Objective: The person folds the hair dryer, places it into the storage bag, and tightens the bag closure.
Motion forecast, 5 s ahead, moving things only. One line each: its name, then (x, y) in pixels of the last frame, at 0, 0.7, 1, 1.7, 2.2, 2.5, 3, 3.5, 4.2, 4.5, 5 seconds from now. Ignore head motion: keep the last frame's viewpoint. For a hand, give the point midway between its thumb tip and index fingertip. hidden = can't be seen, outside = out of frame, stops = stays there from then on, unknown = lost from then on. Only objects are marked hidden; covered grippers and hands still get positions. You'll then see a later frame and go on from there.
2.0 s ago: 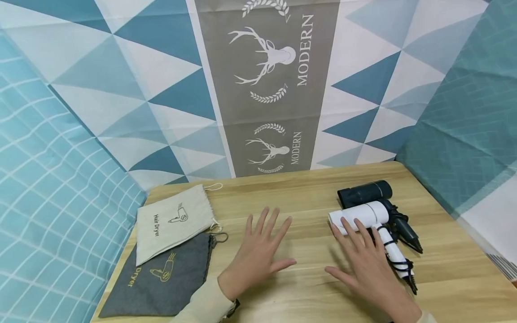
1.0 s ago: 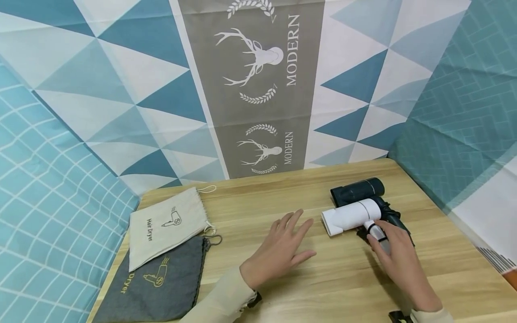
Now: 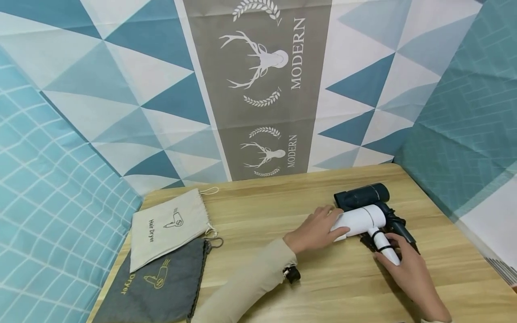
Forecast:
white folding hair dryer: (367, 222) (367, 221) (363, 220) (339, 229) (322, 231) (313, 229) (295, 230) (277, 241) (254, 254) (256, 255) (256, 241)
left hand: (343, 221) (350, 218) (346, 220) (334, 225) (319, 226) (310, 223) (293, 221) (274, 229) (250, 240) (252, 241) (251, 228)
right hand: (379, 246) (381, 246) (379, 245) (361, 249) (345, 253) (338, 249) (323, 241) (304, 251) (281, 259) (284, 259) (283, 247)

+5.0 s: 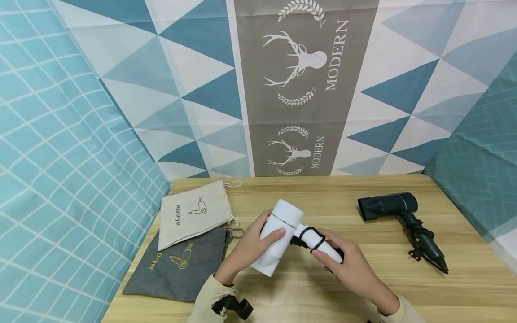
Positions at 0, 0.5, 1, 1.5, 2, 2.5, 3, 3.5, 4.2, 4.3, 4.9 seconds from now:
white folding hair dryer: (284, 234) (278, 224) (277, 217) (279, 217) (281, 218) (287, 223) (276, 239) (275, 244) (275, 241) stops
left hand: (278, 222) (270, 210) (269, 203) (269, 206) (268, 208) (273, 211) (269, 212) (271, 223) (268, 218) (266, 218) (267, 213)
right hand: (309, 243) (307, 232) (307, 225) (312, 226) (315, 228) (317, 226) (297, 245) (288, 252) (291, 237) (292, 232) (290, 229)

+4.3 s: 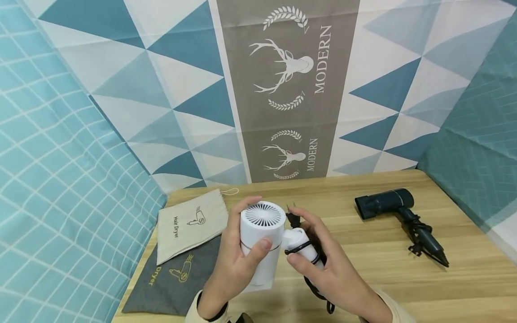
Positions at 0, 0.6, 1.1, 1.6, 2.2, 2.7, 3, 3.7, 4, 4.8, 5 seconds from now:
white folding hair dryer: (270, 242) (271, 240) (271, 239) (273, 240) (276, 241) (278, 242) (271, 239) (259, 229) (271, 223) (276, 225) (278, 226)
left hand: (261, 220) (262, 216) (262, 215) (261, 216) (262, 216) (261, 215) (253, 211) (234, 201) (230, 197) (217, 261) (218, 262)
right hand: (288, 233) (285, 230) (290, 226) (292, 225) (295, 225) (291, 222) (289, 221) (274, 235) (285, 227) (292, 229) (294, 230)

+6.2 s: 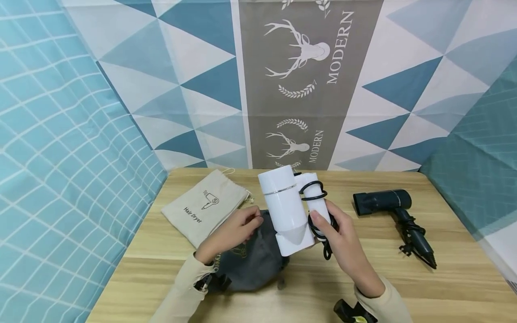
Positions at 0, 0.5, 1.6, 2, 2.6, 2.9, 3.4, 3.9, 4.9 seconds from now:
white folding hair dryer: (292, 209) (302, 207) (303, 236) (301, 240) (294, 250) (295, 256) (305, 253) (311, 252) (306, 260)
dark gray drawstring bag: (251, 257) (264, 249) (262, 228) (260, 234) (258, 235) (258, 234) (257, 226) (264, 221) (259, 220)
left hand: (256, 225) (267, 211) (272, 193) (273, 200) (275, 204) (279, 211) (282, 214) (292, 222) (296, 226)
right hand: (307, 212) (320, 209) (317, 236) (313, 240) (300, 252) (298, 254) (306, 245) (313, 238) (314, 263)

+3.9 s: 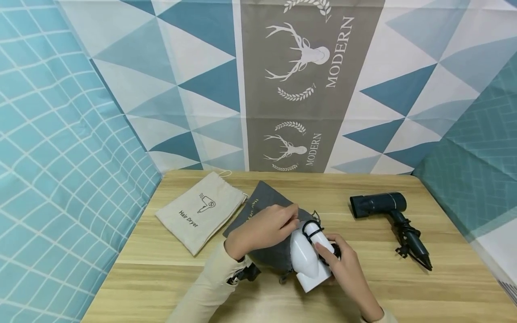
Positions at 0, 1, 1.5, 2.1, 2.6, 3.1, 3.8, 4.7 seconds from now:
white folding hair dryer: (311, 255) (305, 264) (305, 267) (295, 270) (294, 264) (288, 253) hidden hidden
dark gray drawstring bag: (267, 225) (264, 223) (268, 225) (272, 231) (279, 227) (291, 233) (300, 227) (303, 228)
left hand: (293, 225) (297, 229) (298, 228) (303, 242) (299, 247) (303, 232) (307, 234) (308, 240)
right hand: (313, 241) (314, 266) (314, 277) (310, 283) (309, 267) (305, 251) (308, 248) (301, 242)

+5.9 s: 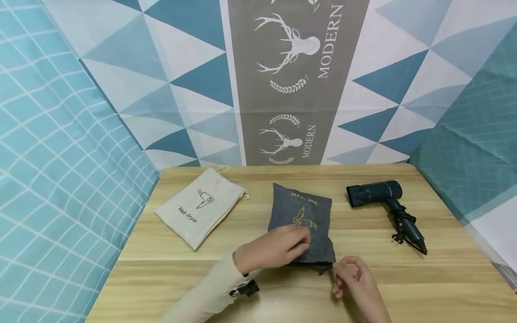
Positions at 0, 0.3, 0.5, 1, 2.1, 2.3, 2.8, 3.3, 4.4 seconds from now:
left hand: (301, 250) (270, 250) (267, 253) (260, 268) (242, 265) (237, 269) (229, 271) (222, 268) (222, 251)
right hand: (329, 264) (323, 267) (315, 276) (332, 274) (355, 267) (360, 267) (368, 263) (377, 256) (384, 247)

